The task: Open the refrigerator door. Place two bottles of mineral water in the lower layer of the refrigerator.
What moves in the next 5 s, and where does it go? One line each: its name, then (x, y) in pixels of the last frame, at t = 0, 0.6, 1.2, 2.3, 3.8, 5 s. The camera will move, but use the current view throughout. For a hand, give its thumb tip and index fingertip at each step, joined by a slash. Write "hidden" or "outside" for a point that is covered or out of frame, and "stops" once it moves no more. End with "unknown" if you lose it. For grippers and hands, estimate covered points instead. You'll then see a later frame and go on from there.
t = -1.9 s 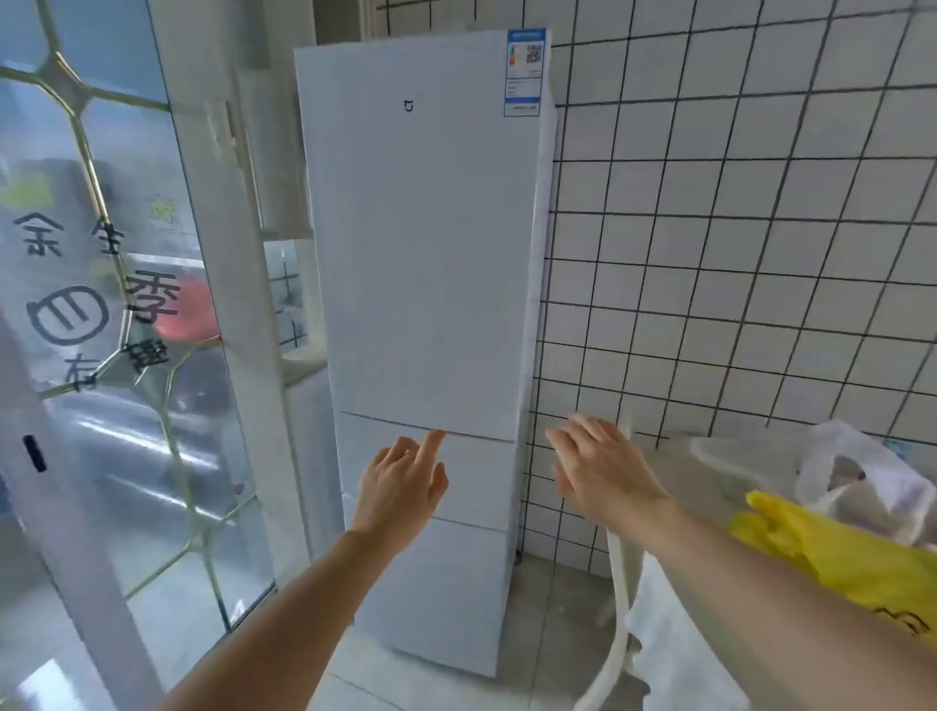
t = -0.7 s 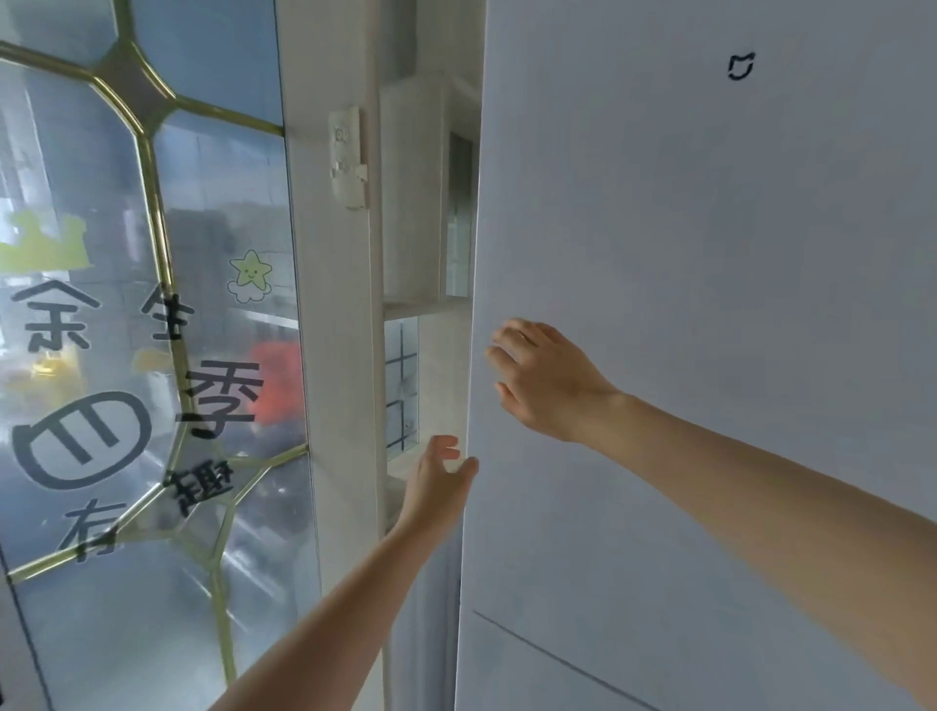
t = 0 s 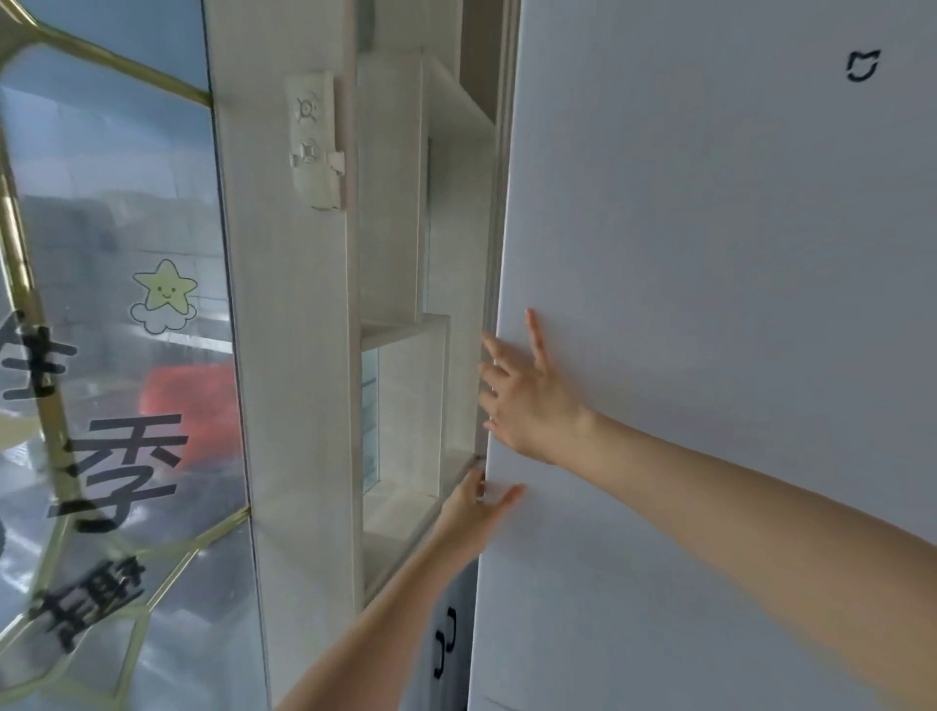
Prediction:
white upper refrigerator door: (747, 352) (734, 384) (838, 546) hidden hidden hidden
left hand: (528, 488)/(511, 480) (507, 554)/(493, 530) outside unknown
right hand: (493, 412)/(492, 385) (486, 439)/(503, 436) (589, 662)/(667, 542) unknown

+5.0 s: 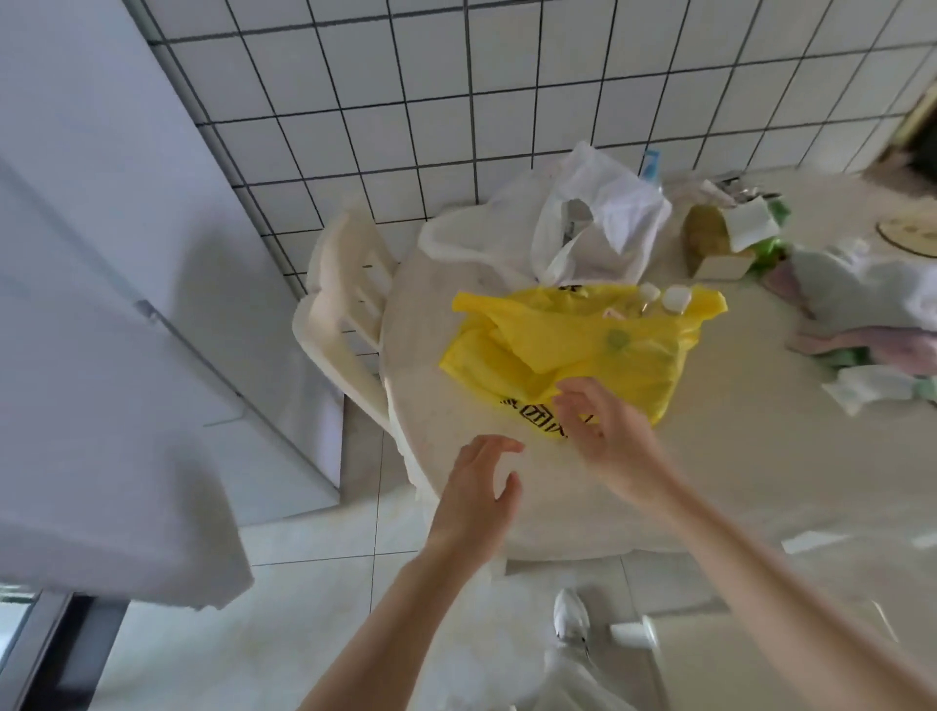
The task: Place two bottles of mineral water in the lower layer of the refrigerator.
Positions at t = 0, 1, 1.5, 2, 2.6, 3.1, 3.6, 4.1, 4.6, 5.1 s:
yellow plastic bag: (574, 352) (574, 368) (581, 382) (585, 390) (586, 391) (582, 376) (582, 378) (586, 347) stops
water bottle with blue label and logo cap: hidden hidden (656, 370) (656, 370) (656, 370) (656, 370) (656, 370) (656, 370) (655, 370) (651, 393)
left hand: (513, 473)/(528, 446) (595, 332)/(597, 334) (550, 391)/(550, 398) (552, 362)/(541, 371) (481, 337)/(494, 290) (496, 335)/(486, 315) (492, 373)/(472, 331) (571, 367)/(570, 325) (632, 387)/(611, 343) (630, 397)/(608, 363)
right hand: (557, 405)/(552, 387) (631, 343)/(639, 334) (678, 374)/(681, 381) (705, 292)/(691, 297) (569, 330)/(568, 338) (550, 272)/(549, 273) (537, 309)/(525, 305) (613, 287)/(598, 280) (656, 358)/(661, 337) (625, 390)/(657, 361)

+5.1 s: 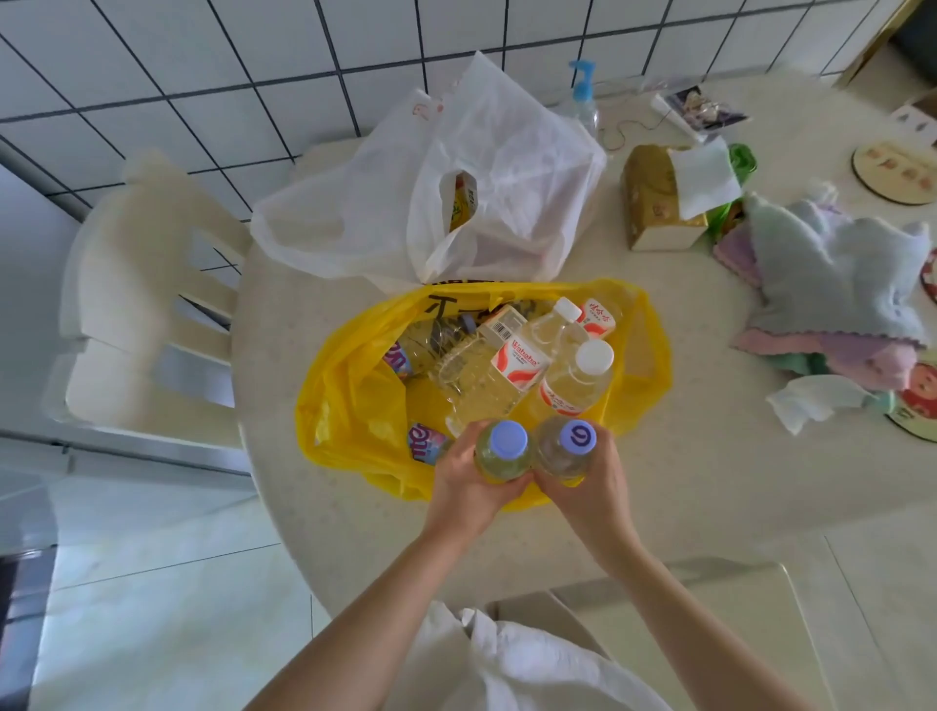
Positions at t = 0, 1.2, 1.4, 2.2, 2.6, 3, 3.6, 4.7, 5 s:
tall clear water bottle with blue cap: (501, 456) outside outside hidden outside outside outside outside outside
water bottle with blue label and logo cap: (564, 450) (554, 710) outside outside outside outside outside outside outside
left hand: (532, 479)/(504, 433) outside outside outside outside outside outside outside outside
right hand: (526, 468)/(568, 424) outside/(536, 691) outside outside outside outside outside outside outside

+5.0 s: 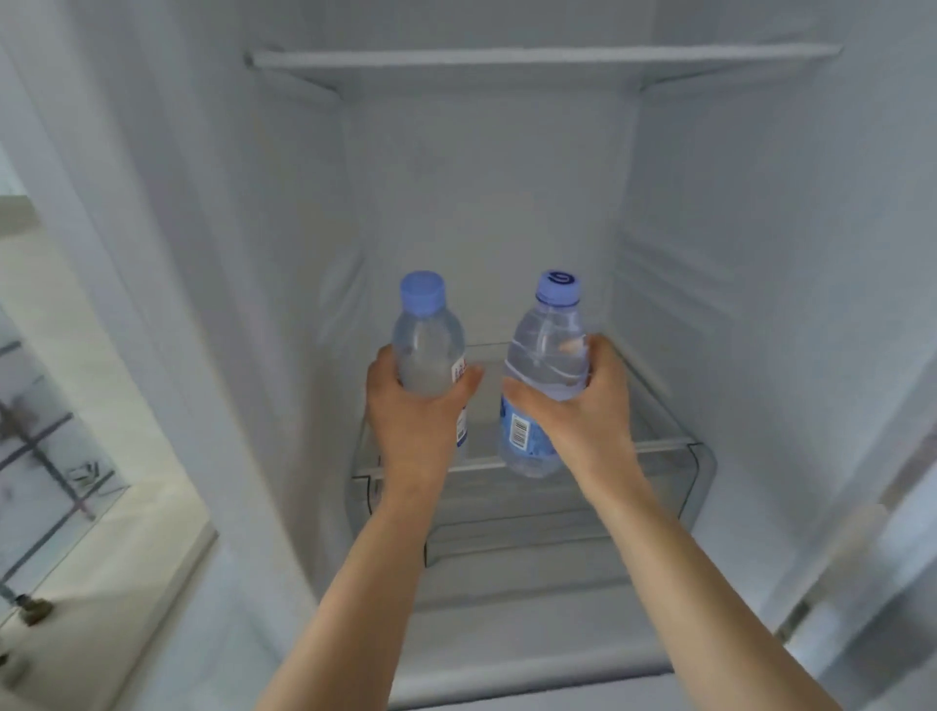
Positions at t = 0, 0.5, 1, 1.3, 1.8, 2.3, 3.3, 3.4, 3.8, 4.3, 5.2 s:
tall clear water bottle with blue cap: (432, 369) (425, 341) (426, 328) (414, 308) (397, 292) (397, 292) (374, 318) (374, 318) hidden hidden hidden
water bottle with blue label and logo cap: (543, 378) (518, 368) (495, 347) (473, 323) (453, 303) (451, 301) (450, 307) (450, 307) (450, 307) hidden hidden
left hand: (481, 367)/(428, 351) (471, 355)/(425, 336) (455, 385)/(420, 333) (430, 351)/(401, 322) (422, 336)/(380, 301) (416, 347)/(380, 320) (465, 680)/(477, 636) outside outside unknown
right hand: (504, 388)/(548, 356) (480, 376)/(518, 360) (474, 396)/(502, 334) (453, 370)/(480, 348) (440, 348)/(464, 325) (442, 344)/(464, 310) (527, 686)/(544, 632) outside outside unknown

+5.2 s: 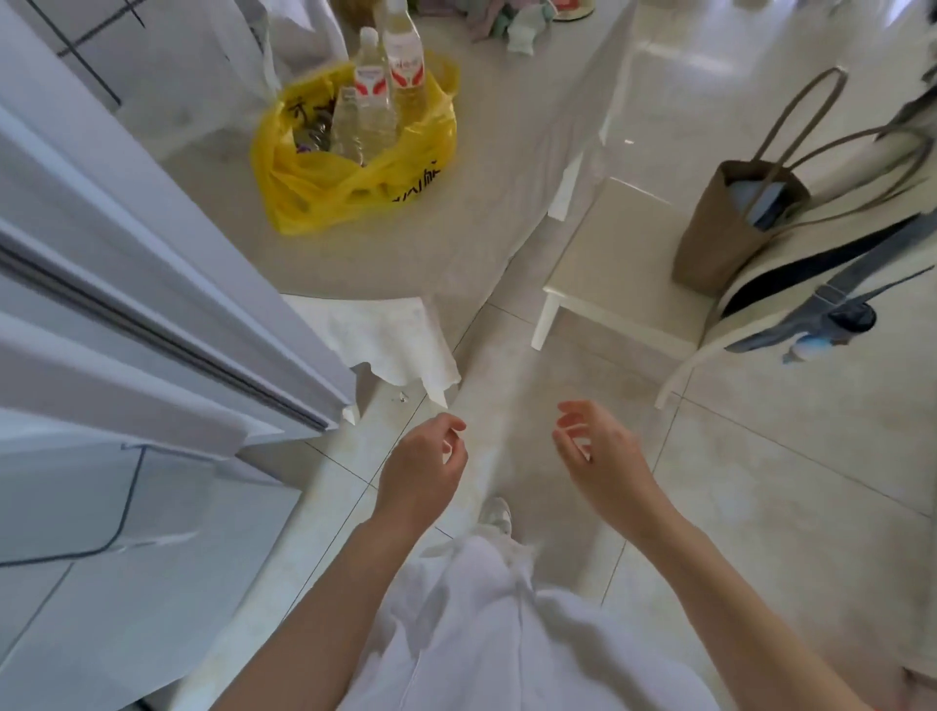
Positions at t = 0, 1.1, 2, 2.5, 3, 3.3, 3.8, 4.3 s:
white-capped water bottle with red label: (372, 97) (372, 97) (375, 92) (367, 95) (337, 36) (403, 99) (510, 277) (647, 589)
white-capped water bottle with red label: (406, 66) (406, 66) (408, 67) (406, 58) outside outside (513, 173) (591, 460)
left hand: (457, 441)/(463, 429) (424, 133)/(423, 131) (394, 90)/(355, 87) (389, 93)/(360, 87) (359, 11)/(325, 28) (423, 58)/(374, 90) (529, 244)/(497, 266) (636, 529)/(630, 625)
right hand: (558, 431)/(558, 409) (488, 111)/(482, 102) (402, 86)/(410, 62) (398, 81)/(402, 53) (411, 5)/outside (461, 10)/outside (535, 192)/(490, 185) (634, 480)/(558, 475)

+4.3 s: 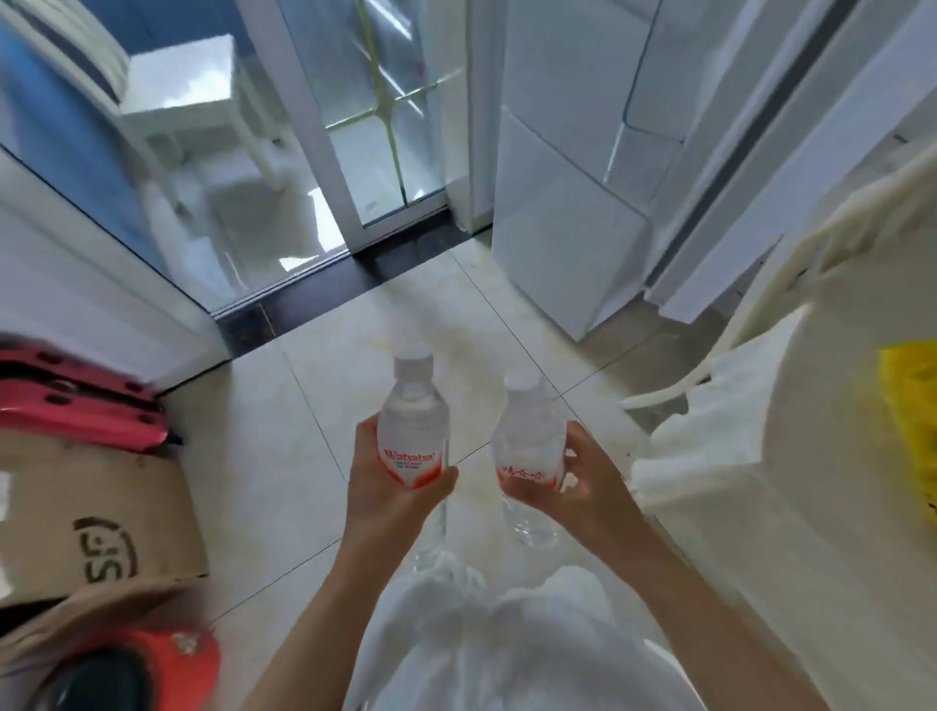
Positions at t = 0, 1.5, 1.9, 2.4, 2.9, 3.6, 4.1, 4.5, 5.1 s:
white-capped water bottle with red label: (414, 457) (345, 34) outside outside outside outside outside outside outside
white-capped water bottle with red label: (530, 462) (408, 43) outside outside outside outside outside outside outside
left hand: (458, 474)/(407, 420) (373, 84)/(355, 47) (414, 11)/outside outside outside outside outside outside outside
right hand: (498, 486)/(528, 435) (392, 65)/(429, 59) outside outside outside outside outside outside outside

